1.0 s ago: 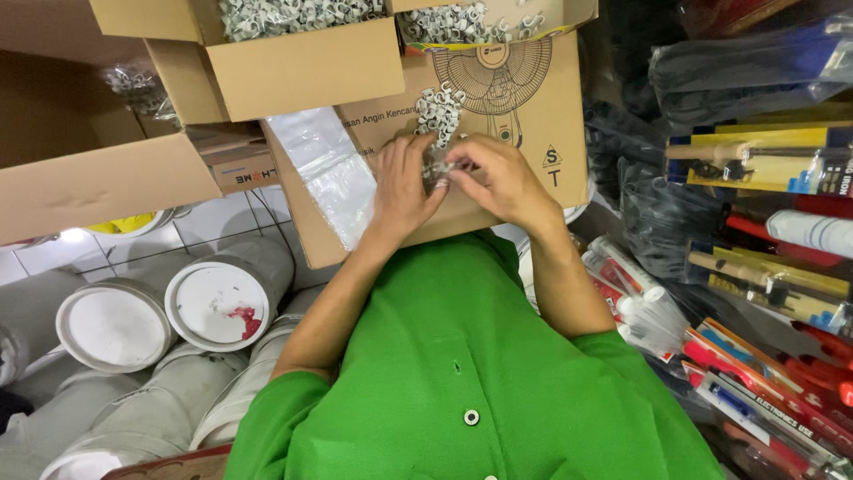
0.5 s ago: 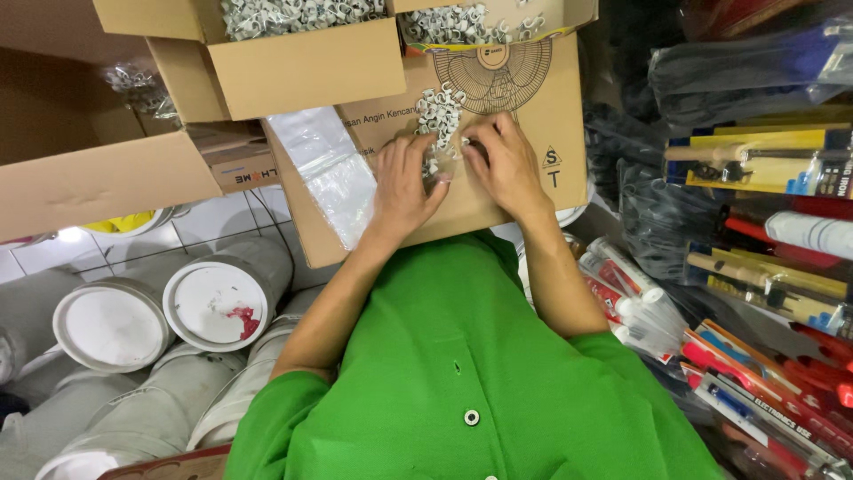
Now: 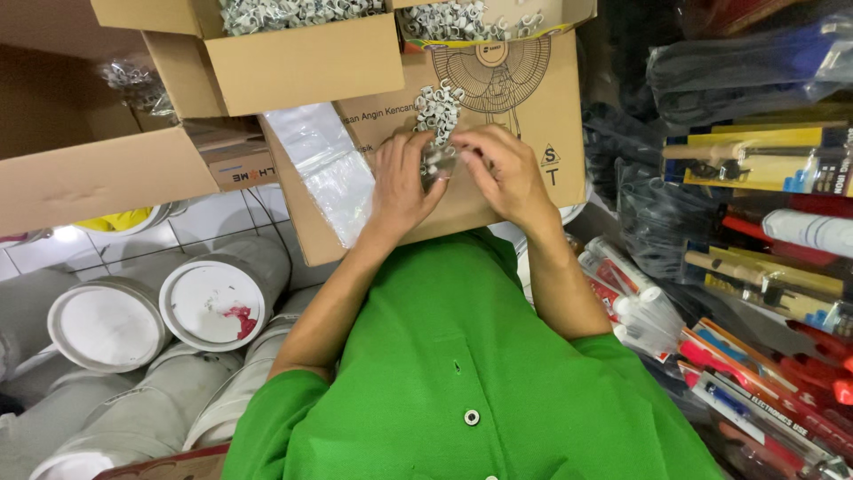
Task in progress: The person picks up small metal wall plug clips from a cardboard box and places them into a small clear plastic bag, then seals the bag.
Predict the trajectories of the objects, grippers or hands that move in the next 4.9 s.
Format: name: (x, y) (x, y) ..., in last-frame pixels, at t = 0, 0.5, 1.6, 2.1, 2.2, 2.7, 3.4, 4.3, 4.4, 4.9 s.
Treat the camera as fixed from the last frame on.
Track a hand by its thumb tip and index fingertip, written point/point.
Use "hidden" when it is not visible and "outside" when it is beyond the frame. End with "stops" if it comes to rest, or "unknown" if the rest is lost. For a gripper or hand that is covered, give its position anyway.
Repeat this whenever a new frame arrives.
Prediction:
small clear plastic bag of clips: (436, 160) (439, 164) (453, 153) (449, 153) (454, 151) (451, 143) (451, 151) (446, 172) (444, 173) (399, 180)
left hand: (443, 176)/(429, 131) (453, 187)/(432, 135) (419, 146)/(421, 144) (424, 150)/(419, 137) (431, 156)/(419, 133) (422, 151)/(432, 140) (438, 169)/(434, 122) (431, 161)/(435, 162) (430, 162)/(434, 162) (391, 198)/(395, 177)
right hand: (466, 155)/(462, 138) (463, 170)/(466, 160) (478, 165)/(508, 112) (472, 159)/(497, 136) (476, 159)/(494, 145) (477, 160)/(474, 146) (478, 160)/(472, 143) (453, 189)/(459, 164) (451, 186)/(458, 165) (407, 194)/(421, 167)

